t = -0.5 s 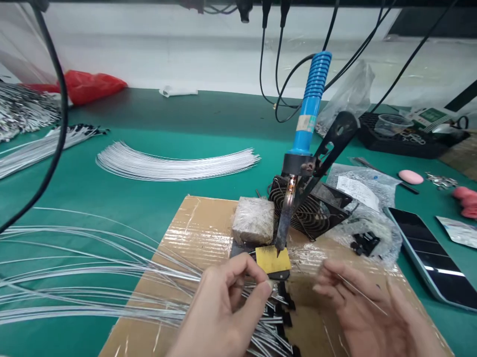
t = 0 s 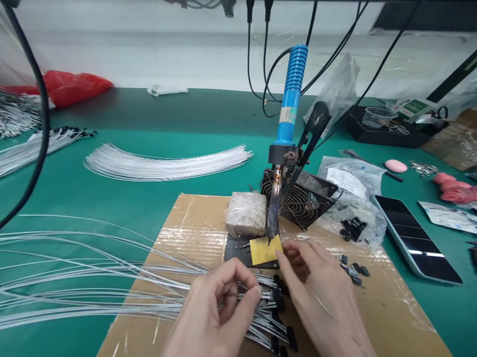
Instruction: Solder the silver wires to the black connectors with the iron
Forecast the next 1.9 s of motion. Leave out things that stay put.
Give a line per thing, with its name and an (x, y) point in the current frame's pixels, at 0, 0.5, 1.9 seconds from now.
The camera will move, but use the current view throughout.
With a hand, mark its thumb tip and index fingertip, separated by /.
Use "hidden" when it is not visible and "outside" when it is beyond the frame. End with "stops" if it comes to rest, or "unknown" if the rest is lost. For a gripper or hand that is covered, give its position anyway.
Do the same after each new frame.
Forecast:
left hand: (259, 284)/(252, 302) (257, 289)/(252, 306) (255, 256)/(255, 244)
right hand: (282, 254)/(281, 252) (278, 247)/(280, 242) (279, 250)/(278, 251)

